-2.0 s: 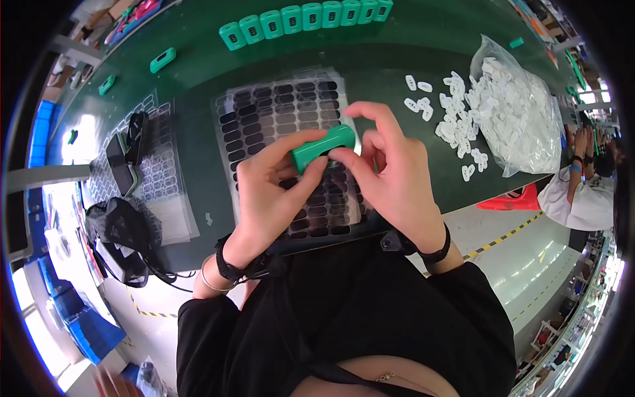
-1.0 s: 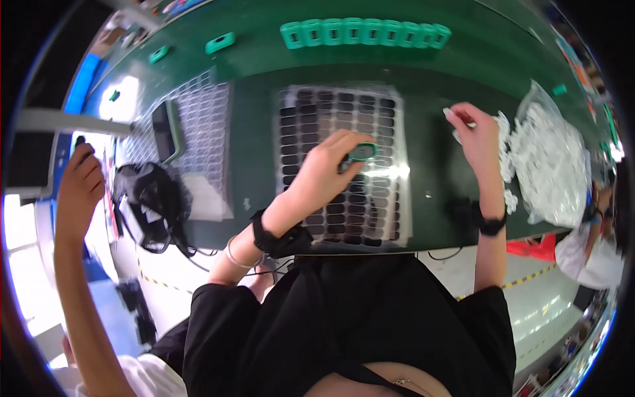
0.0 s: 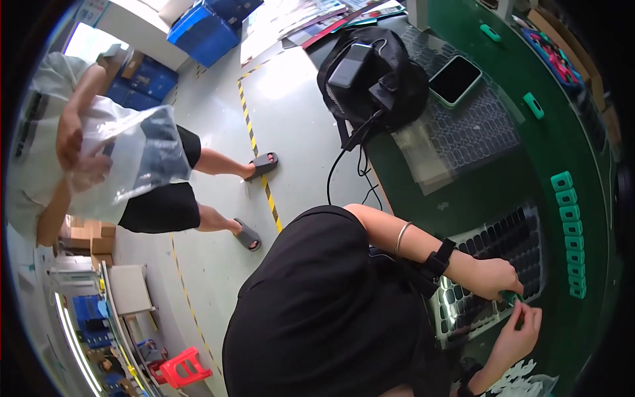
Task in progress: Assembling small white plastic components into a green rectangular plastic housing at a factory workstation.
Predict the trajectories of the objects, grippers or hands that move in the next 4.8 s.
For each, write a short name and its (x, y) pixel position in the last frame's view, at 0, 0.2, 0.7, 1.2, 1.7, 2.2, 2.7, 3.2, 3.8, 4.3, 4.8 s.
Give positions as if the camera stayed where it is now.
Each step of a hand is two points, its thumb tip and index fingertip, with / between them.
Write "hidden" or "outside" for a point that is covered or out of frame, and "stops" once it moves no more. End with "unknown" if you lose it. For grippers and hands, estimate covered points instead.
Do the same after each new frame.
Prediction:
green plastic housing: (510, 297) (512, 301) (517, 310) (509, 301) (524, 90) (520, 81) stops
green plastic housing: (562, 182) (562, 182) (562, 182) (562, 182) (562, 182) (553, 153) (546, 298) (538, 325) (533, 339) (520, 333) (533, 295)
black oval sticker: hidden hidden hidden hidden hidden hidden (523, 319) (528, 322) (515, 318) (504, 315) hidden
left hand: (496, 307)/(512, 296) (497, 307)/(513, 299) (489, 304)/(510, 299) (486, 295)/(506, 288) (535, 106)/(529, 92) (532, 137)/(541, 128) (527, 242)/(543, 232) (518, 296)/(530, 288) (516, 305)/(528, 295) (496, 306)/(513, 301) (516, 269)/(531, 272)
right hand: (518, 306)/(519, 308) (513, 310)/(515, 310) (503, 328)/(509, 307) (502, 323)/(507, 304) (512, 227)/(520, 227) (515, 249)/(520, 257) (518, 326)/(524, 325) (524, 329)/(525, 330) (517, 326)/(525, 328) (501, 326)/(514, 323) (518, 362)/(523, 358)

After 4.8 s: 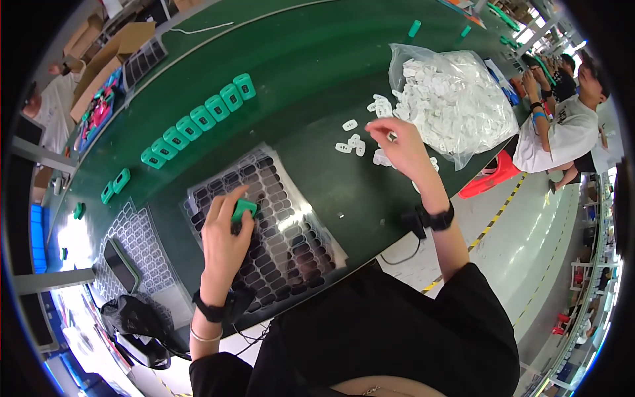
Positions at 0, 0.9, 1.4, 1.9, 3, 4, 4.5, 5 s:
green plastic housing: (244, 209) (258, 214) (256, 217) (258, 218) (124, 170) (101, 194) stops
green plastic housing: (153, 159) (153, 159) (153, 159) (153, 159) (153, 159) (141, 211) (247, 218) (275, 215)
small white plastic insert: (370, 127) (257, 209) (266, 213) hidden hidden hidden hidden hidden
black oval sticker: hidden hidden hidden hidden hidden (241, 220) (258, 222) (280, 220)
left hand: (242, 214)/(241, 190) (271, 217)/(264, 196) (275, 220)/(267, 197) (274, 225)/(268, 199) (121, 163)/(117, 162) (146, 206)/(131, 191) (256, 240)/(236, 198) (279, 232)/(267, 200)
right hand: (372, 132)/(367, 125) (260, 200)/(260, 200) (298, 215)/(276, 206) (292, 219)/(270, 219) (284, 240)/(264, 220) (249, 212)/(250, 207) (276, 218)/(265, 212) (294, 214)/(283, 193)

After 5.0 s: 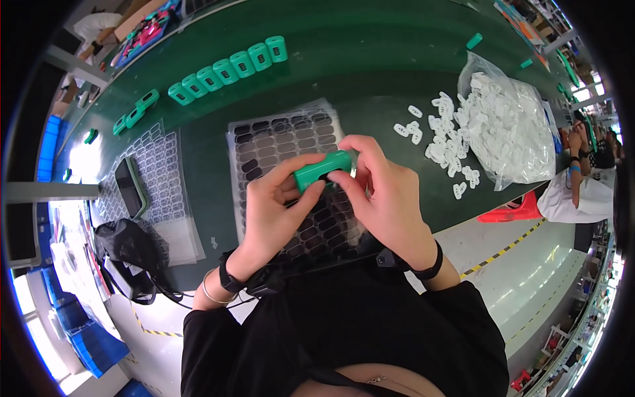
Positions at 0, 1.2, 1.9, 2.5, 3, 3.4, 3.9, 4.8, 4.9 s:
green plastic housing: (323, 171) (301, 176) (315, 179) (318, 177) (310, 177) (323, 167) (304, 44) (293, 43) (293, 43)
small white plastic insert: (401, 130) (395, 124) (310, 176) (315, 179) hidden hidden hidden hidden hidden
black oval sticker: (328, 177) hidden hidden hidden hidden hidden hidden (298, 39) (298, 39)
left hand: (322, 189)/(321, 152) (311, 184)/(307, 155) (318, 191)/(315, 167) (319, 190)/(323, 165) (310, 186)/(315, 160) (325, 172)/(330, 146) (310, 43)/(296, 29) unknown
right hand: (344, 175)/(340, 151) (387, 131)/(390, 127) (318, 174)/(322, 168) (348, 185)/(332, 177) (336, 180)/(318, 172) (365, 177)/(341, 161) unknown

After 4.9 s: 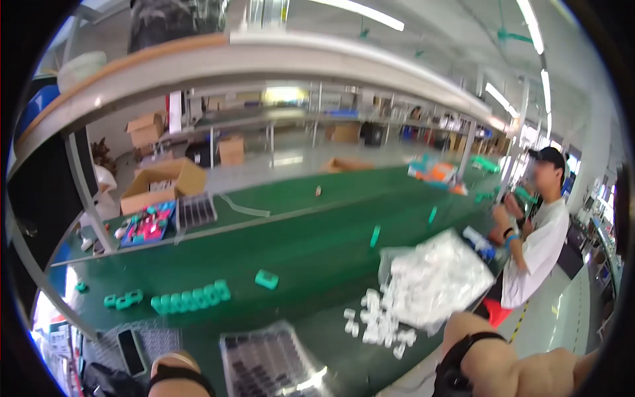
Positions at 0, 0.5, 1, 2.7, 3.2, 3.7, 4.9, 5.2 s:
green plastic housing: (159, 304) (159, 304) (159, 304) (125, 319) (124, 317) (124, 317) (131, 302) (121, 284)
right hand: outside/(495, 386) outside outside (295, 375)/(286, 371) (295, 375)/(291, 374) (295, 373)/(290, 372) (291, 367)/(279, 359) (279, 358)/(269, 347)

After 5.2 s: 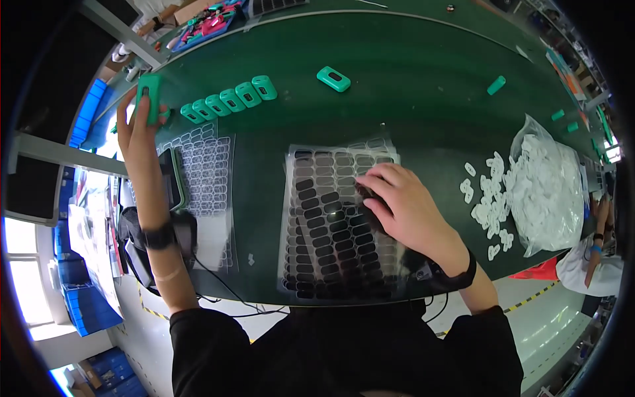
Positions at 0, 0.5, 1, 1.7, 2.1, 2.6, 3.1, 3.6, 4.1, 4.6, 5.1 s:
green plastic housing: (148, 98) (269, 213) (289, 187) (286, 163) (325, 189) (346, 215) (376, 234) (341, 195) (330, 196) (341, 198) (351, 206)
small white plastic insert: (470, 169) (470, 169) (470, 169) (470, 169) (470, 169) (470, 169) (470, 169) (459, 163) hidden hidden hidden
black oval sticker: hidden hidden hidden (335, 199) (343, 202) (352, 216) (379, 243) hidden hidden hidden hidden
left hand: (143, 100)/(137, 89) (269, 227)/(260, 196) (288, 205)/(275, 174) (285, 179)/(274, 150) (321, 211)/(314, 176) (344, 234)/(339, 204) (370, 245)/(369, 219) (342, 203)/(352, 183) (349, 205)/(343, 183) (349, 207)/(343, 190) (356, 216)/(357, 194)
right hand: (369, 203)/(360, 183) (340, 202)/(344, 190) (340, 201)/(345, 190) (341, 205)/(345, 195) (356, 205)/(353, 194) (364, 225)/(368, 195) (398, 247)/(398, 212) (460, 165)/(462, 165) (352, 196)/(359, 193) (354, 199)/(362, 196) (381, 227)/(379, 219)

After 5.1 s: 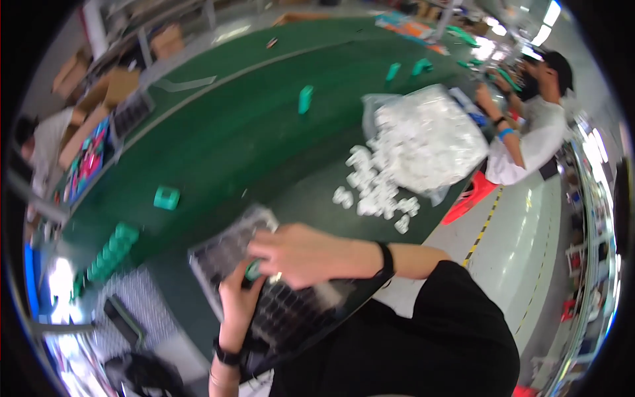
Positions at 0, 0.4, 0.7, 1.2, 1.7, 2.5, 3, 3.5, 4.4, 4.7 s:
green plastic housing: (254, 270) (255, 266) (256, 265) (257, 266) (205, 165) (185, 177) stops
bunch of green plastic housings: (112, 252) (112, 252) (112, 252) (112, 252) (112, 252) (112, 252) (103, 267) (105, 269) (187, 297) (187, 297)
left hand: (266, 274)/(255, 257) (272, 269)/(261, 250) (272, 271)/(260, 250) (272, 271)/(263, 250) (212, 164)/(200, 152) (98, 269)/(81, 257) (113, 280)/(97, 259) (118, 280)/(105, 269) (174, 327)/(165, 302) (159, 310)/(150, 299)
right hand: (282, 272)/(277, 267) (293, 255)/(276, 257) (282, 261)/(262, 266) (287, 256)/(274, 259) (283, 265)/(273, 262) (279, 280)/(275, 271) (122, 265)/(102, 244) (125, 258)/(118, 249) (179, 272)/(171, 259) (260, 262)/(255, 256)

